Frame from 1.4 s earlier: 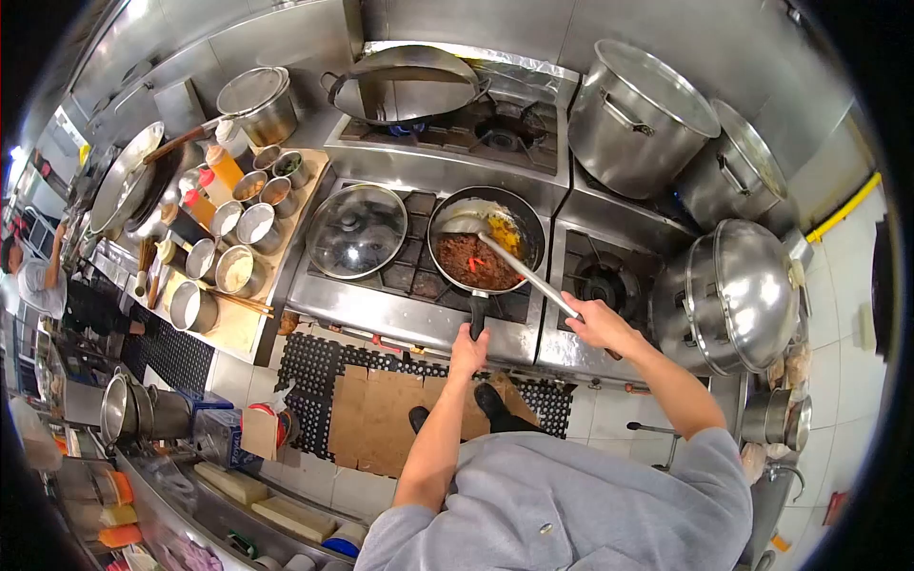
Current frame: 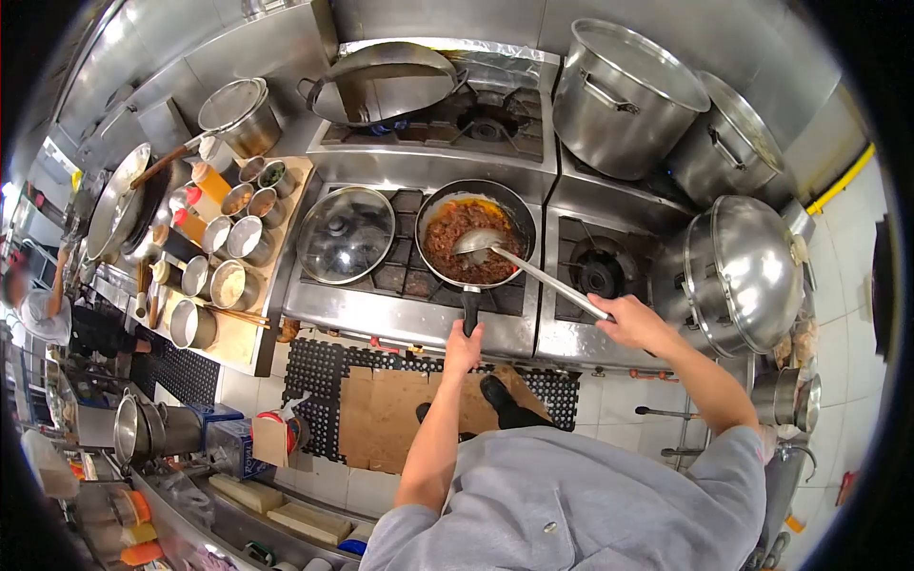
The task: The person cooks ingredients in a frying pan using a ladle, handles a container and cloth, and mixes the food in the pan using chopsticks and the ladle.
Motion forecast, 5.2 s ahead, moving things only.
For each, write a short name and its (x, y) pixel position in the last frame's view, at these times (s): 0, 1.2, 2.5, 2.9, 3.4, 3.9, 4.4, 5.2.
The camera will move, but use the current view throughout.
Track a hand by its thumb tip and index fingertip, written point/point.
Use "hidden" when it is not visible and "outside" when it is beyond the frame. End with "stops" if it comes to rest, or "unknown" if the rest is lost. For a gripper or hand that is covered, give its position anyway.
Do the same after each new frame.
long metal ladle: (540, 274) (538, 254) (545, 277) (517, 258) (565, 270) (550, 281) (555, 288) (518, 252)
right hand: (601, 325)/(592, 292) (629, 268)/(598, 258) (600, 336)/(593, 301) (576, 306)/(565, 274) (650, 318)/(634, 283) (611, 329)/(598, 296) (618, 341)/(608, 309) (564, 306)/(559, 280)

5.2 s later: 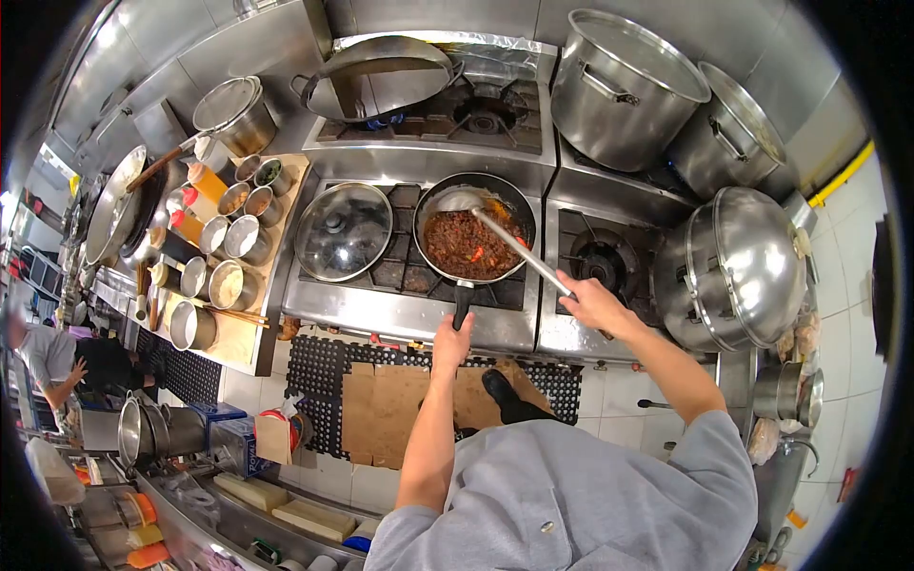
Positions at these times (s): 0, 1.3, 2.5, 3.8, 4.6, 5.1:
long metal ladle: (517, 247) (528, 241) (547, 293) (525, 290) (549, 268) (542, 270)
right hand: (565, 301)/(559, 274) (589, 294)/(581, 263) (569, 354)/(574, 326) (557, 321)/(547, 321) (593, 315)/(586, 289) (599, 320)/(591, 291)

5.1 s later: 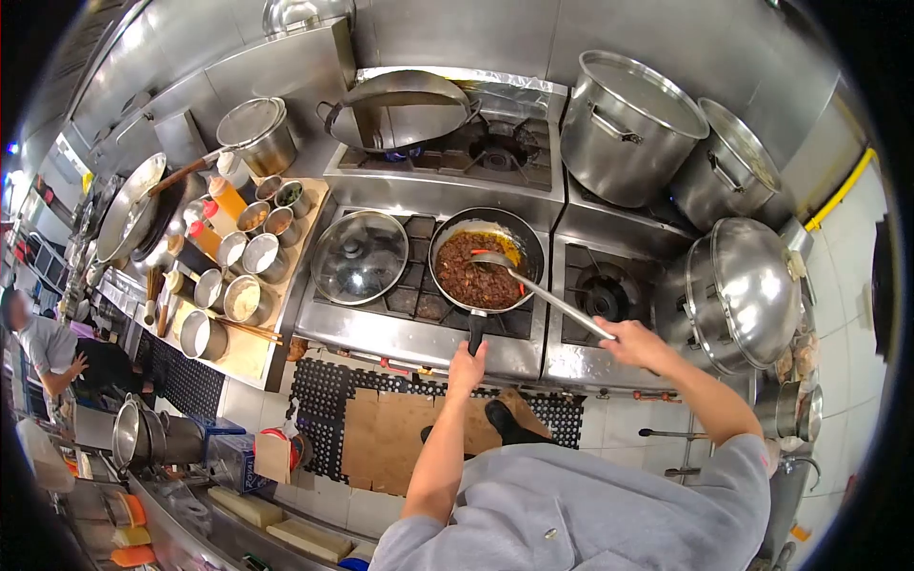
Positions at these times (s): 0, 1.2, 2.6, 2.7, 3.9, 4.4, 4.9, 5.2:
long metal ladle: (551, 298) (545, 297) (521, 313) (525, 311) (539, 305) (558, 295) (593, 287) (596, 284)
wooden chopsticks: (246, 328) (246, 328) (246, 328) (246, 328) (232, 325) (285, 353) (457, 241) (458, 234)
left hand: (484, 344)/(472, 350) (486, 343)/(474, 354) (265, 336)/(270, 344) (262, 338)/(267, 344) (265, 330)/(269, 336) (277, 389)/(277, 384) (398, 267)/(418, 248) (398, 262)/(414, 244)
right hand: (604, 344)/(596, 318) (592, 352)/(589, 322) (536, 393)/(541, 386) (539, 392)/(544, 386) (559, 385)/(562, 380) (597, 357)/(597, 326) (642, 338)/(630, 307) (645, 345)/(634, 310)

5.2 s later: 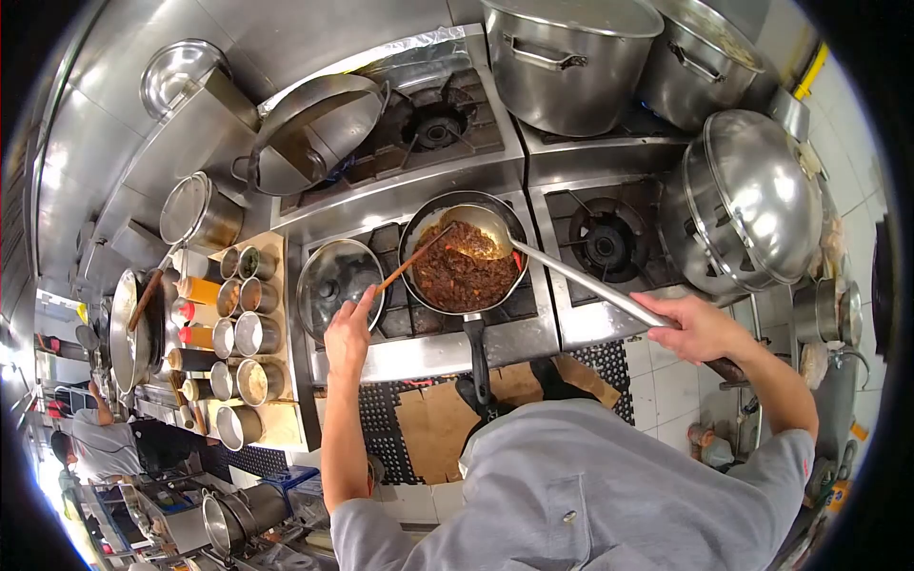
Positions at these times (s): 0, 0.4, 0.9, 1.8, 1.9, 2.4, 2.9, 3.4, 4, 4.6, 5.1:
long metal ladle: (580, 277) (562, 275) (553, 286) (562, 285) (560, 284) (563, 283) (559, 280) (558, 279) (552, 279) (535, 287) (523, 293)
wooden chopsticks: (410, 261) (411, 269) (433, 295) (429, 298) (435, 297) (433, 291) (434, 293) (428, 286) (431, 302) (440, 327) (447, 348)
left hand: (363, 313)/(370, 289) (378, 319)/(382, 299) (407, 335)/(409, 317) (403, 332)/(407, 313) (403, 336)/(408, 317) (410, 329)/(410, 311) (410, 332)/(412, 315) (402, 323)/(405, 304) (404, 334)/(407, 316) unknown
right hand: (653, 339)/(634, 294) (642, 345)/(623, 296) (620, 348)/(608, 306) (634, 350)/(623, 310) (634, 348)/(621, 307) (636, 350)/(625, 312) (634, 345)/(623, 305) stops

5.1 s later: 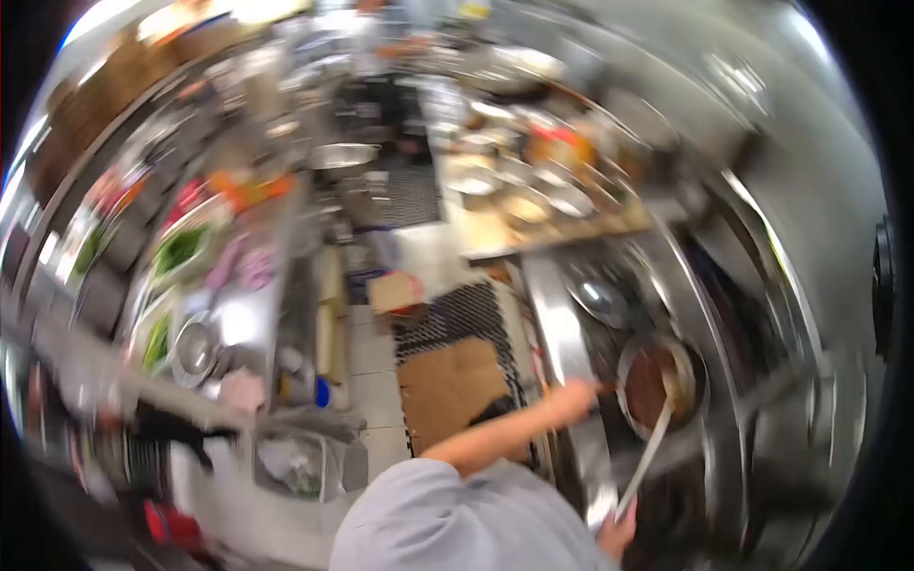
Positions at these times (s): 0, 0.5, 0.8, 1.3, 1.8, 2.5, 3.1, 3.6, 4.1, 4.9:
long metal ladle: (653, 443) (703, 439) (706, 461) (692, 456) (650, 462) (614, 484) (593, 523) stops
wooden chopsticks: (610, 387) (631, 393) (629, 392) (624, 391) (621, 405) (573, 474) (606, 455) (611, 455) (621, 448) (626, 435)
left hand: (582, 403)/(590, 393) (609, 397)/(611, 390) (602, 396)/(599, 392) (598, 397)/(596, 393) (597, 426)/(606, 412) (545, 489)/(556, 470) (288, 524)/(292, 525) (104, 366)/(99, 371) (94, 372)/(97, 369) (95, 374)/(104, 367)
right hand: (609, 513)/(632, 492) (641, 488)/(662, 469) (644, 521)/(668, 498) (621, 515)/(636, 500) (623, 495)/(646, 482) (593, 450)/(586, 449) (598, 454)/(592, 455) (607, 467)/(601, 469) (607, 464)/(613, 461) (614, 450)/(620, 446)

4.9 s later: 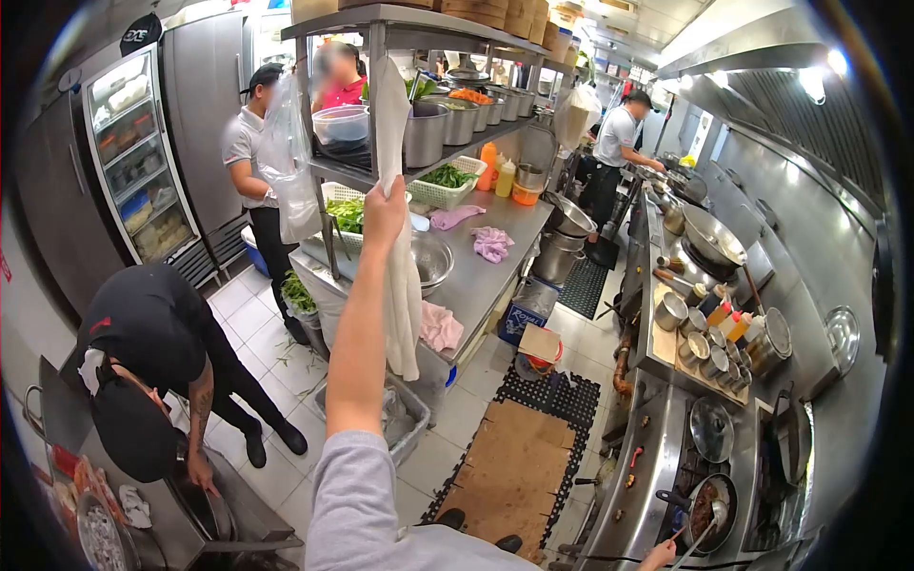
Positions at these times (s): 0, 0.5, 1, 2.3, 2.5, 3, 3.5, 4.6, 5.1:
wooden chopsticks: (681, 530) (678, 533) (677, 531) (685, 500) (619, 520) (568, 540) hidden outside (467, 563)
left hand: (400, 176)/(400, 183) (401, 177)/(403, 182) (401, 175)/(403, 183) (405, 176)/(408, 185) (400, 177)/(406, 186) (404, 178)/(406, 189) (380, 495)/(385, 482) (309, 508)/(305, 510) (310, 501)/(311, 506)
right hand: (668, 538)/(671, 538) (668, 541)/(662, 540) (666, 539)/(659, 543) (672, 508)/(671, 505) (635, 507)/(633, 507) (549, 562)/(548, 560) (553, 560)/(551, 559) outside (435, 536)/(438, 536)

